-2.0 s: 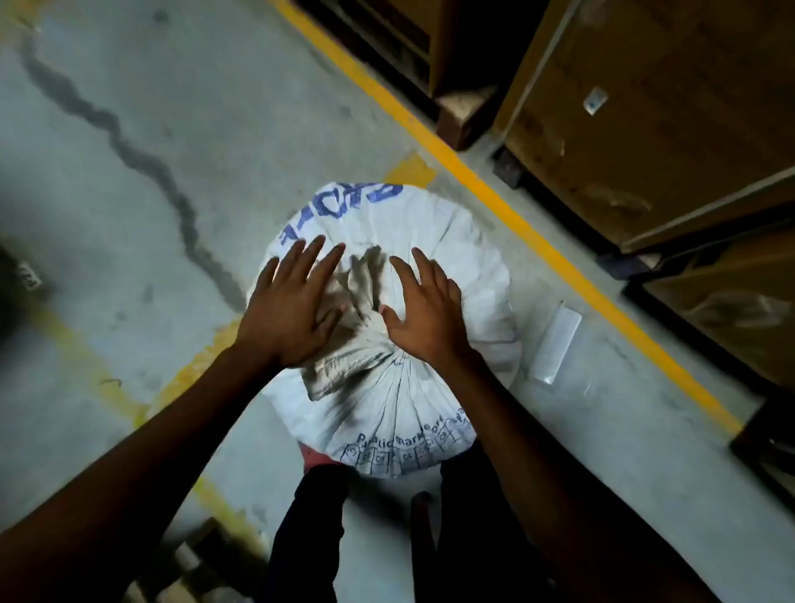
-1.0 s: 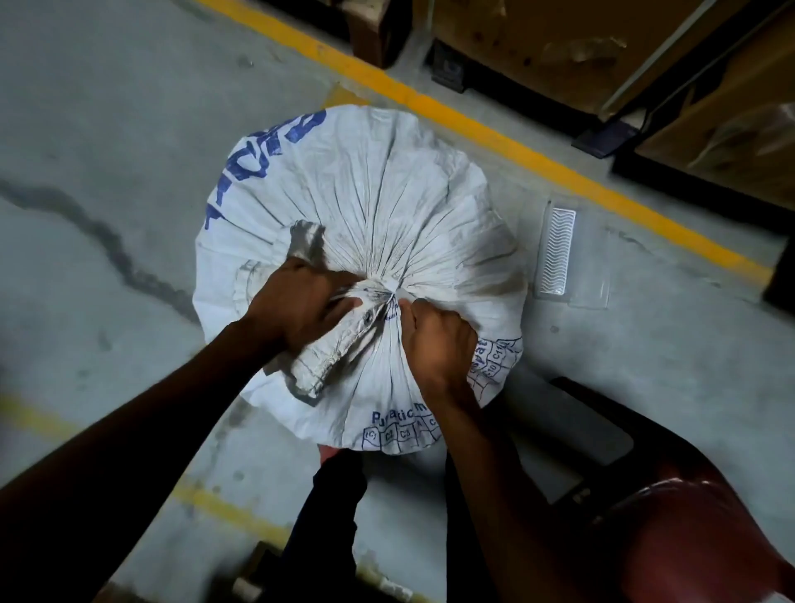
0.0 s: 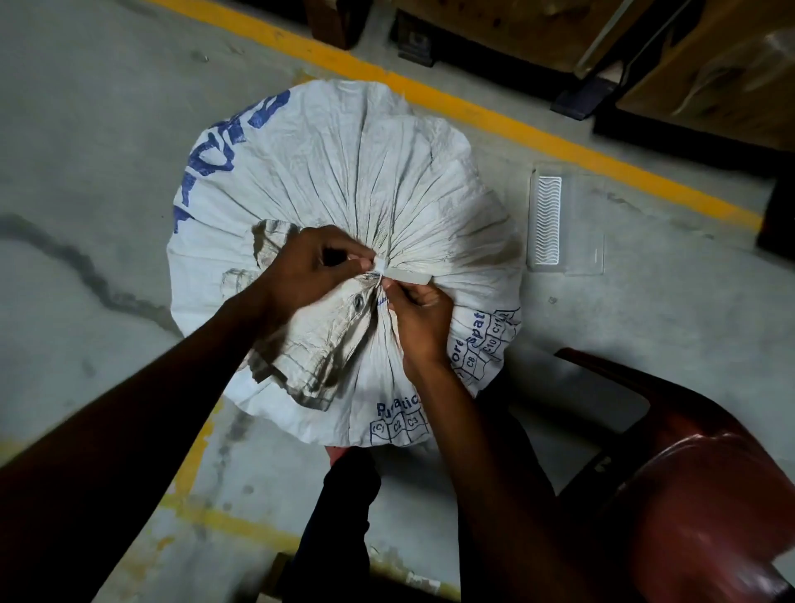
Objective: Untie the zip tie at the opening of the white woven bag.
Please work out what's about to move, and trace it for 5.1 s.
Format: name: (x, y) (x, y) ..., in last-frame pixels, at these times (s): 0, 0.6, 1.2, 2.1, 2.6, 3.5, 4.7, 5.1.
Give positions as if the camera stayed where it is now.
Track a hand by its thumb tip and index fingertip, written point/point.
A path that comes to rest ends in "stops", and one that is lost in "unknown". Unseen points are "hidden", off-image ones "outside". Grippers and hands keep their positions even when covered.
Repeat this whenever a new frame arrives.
white zip tie: (384, 267) (388, 274) (382, 261) (375, 266) (380, 275) (387, 319) (341, 218) (331, 222)
left hand: (367, 266)/(371, 259) (384, 266)/(390, 260) (369, 254)/(372, 250) (369, 274)/(368, 252) (356, 256)/(352, 253) (347, 248)/(338, 231) (373, 270)/(355, 230) (371, 276)/(328, 214)
right hand: (383, 284)/(385, 272) (377, 283)/(382, 266) (384, 293)/(380, 287) (377, 285)/(376, 280) (384, 300)/(388, 298) (415, 307)/(407, 325) (423, 277)/(423, 291) (402, 316)/(396, 318)

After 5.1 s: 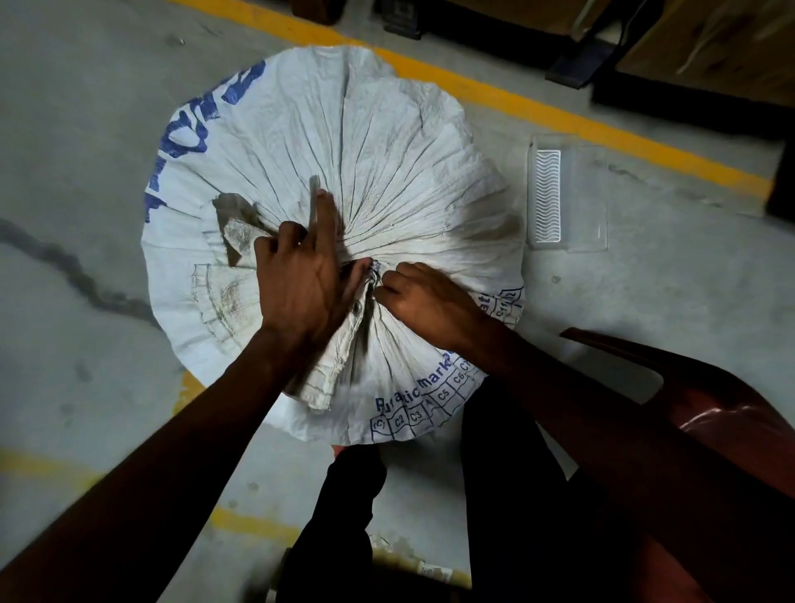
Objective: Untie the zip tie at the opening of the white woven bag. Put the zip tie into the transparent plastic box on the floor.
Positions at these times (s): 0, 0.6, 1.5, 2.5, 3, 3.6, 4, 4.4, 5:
white woven bag: (333, 246) (333, 243) (335, 239) (344, 236) (354, 235) (289, 286) stops
white zip tie: (316, 196) (370, 341) (397, 326) (478, 268) (496, 240) (638, 137) (605, 174) (556, 193) (550, 205)
left hand: (362, 255)/(311, 188) (383, 277)/(370, 250) (380, 283)/(368, 240) (419, 288)/(409, 272) (457, 235)/(464, 226) (614, 127)/(614, 120) (597, 164)/(597, 167) (550, 186)/(550, 188) (542, 205)/(544, 203)
right hand: (398, 296)/(391, 300) (405, 343)/(377, 340) (426, 322)/(438, 322) (498, 261)/(489, 262) (522, 225)/(523, 201) (677, 152)/(676, 142) (620, 204)/(624, 193) (544, 222)/(558, 212) (555, 225)/(551, 222)

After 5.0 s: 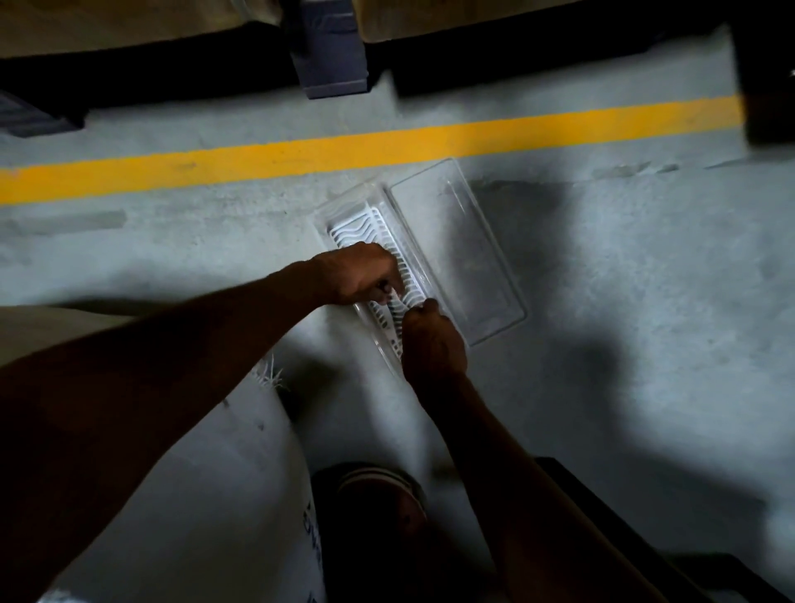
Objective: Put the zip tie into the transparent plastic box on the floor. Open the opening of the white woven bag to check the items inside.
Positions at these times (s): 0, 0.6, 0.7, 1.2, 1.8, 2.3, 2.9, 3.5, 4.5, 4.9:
left hand: (384, 304)/(389, 296) (349, 299)/(364, 260) (329, 289)/(344, 230) unknown
right hand: (420, 328)/(416, 319) (415, 319)/(410, 297) (397, 306)/(405, 270) unknown

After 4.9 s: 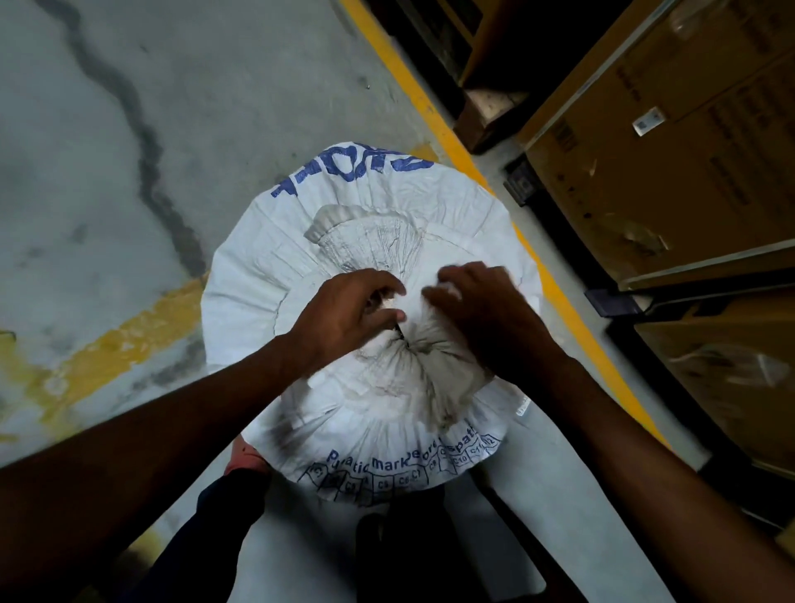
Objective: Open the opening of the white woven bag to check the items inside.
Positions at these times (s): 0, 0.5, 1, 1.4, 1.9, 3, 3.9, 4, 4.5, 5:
left hand: (407, 315)/(400, 295) (396, 338)/(379, 315) (390, 337)/(404, 321) (385, 374)/(381, 288) (399, 364)/(409, 336) (416, 390)/(380, 311) (408, 380)/(358, 382) (402, 381)/(346, 390) (388, 349)/(353, 363) (362, 291)/(357, 255)
right hand: (451, 303)/(443, 287) (434, 321)/(429, 321) (461, 323)/(422, 306) (463, 344)/(445, 289) (476, 328)/(419, 327) (457, 335)/(475, 312) (429, 326)/(403, 299) (424, 313)/(413, 276) (433, 292)/(408, 241) (461, 359)/(482, 341)

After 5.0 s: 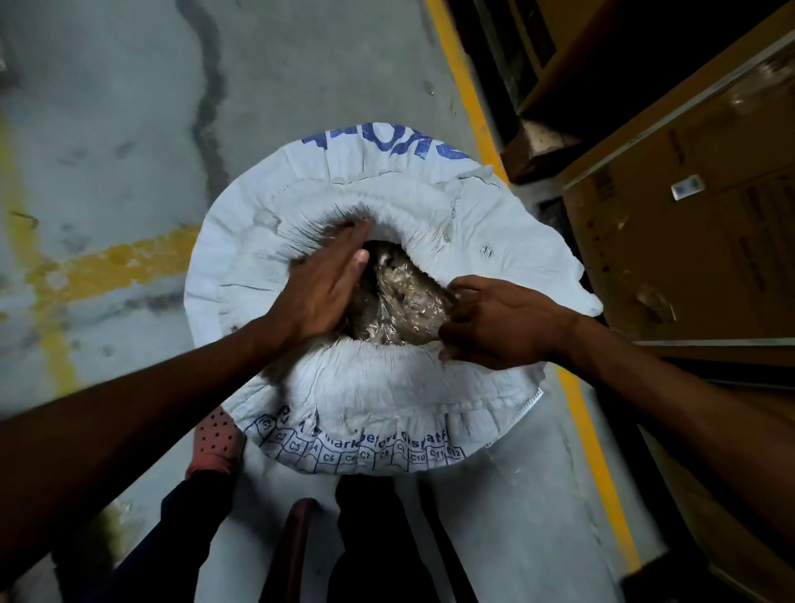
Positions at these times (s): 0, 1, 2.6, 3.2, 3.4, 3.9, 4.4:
white woven bag: (381, 300) (389, 278) (375, 289) (383, 305) (384, 306) (381, 303) (375, 311)
left hand: (361, 253)/(368, 221) (383, 165)/(349, 109) (384, 174)/(362, 114) (351, 380)/(342, 244) (309, 383)/(313, 228) (313, 359)/(332, 203) (346, 264)/(347, 154)
right hand: (437, 344)/(462, 336) (520, 328)/(564, 321) (518, 380)/(509, 322) (496, 339)/(472, 188) (503, 343)/(481, 187) (487, 327)/(463, 173) (482, 298)/(447, 211)

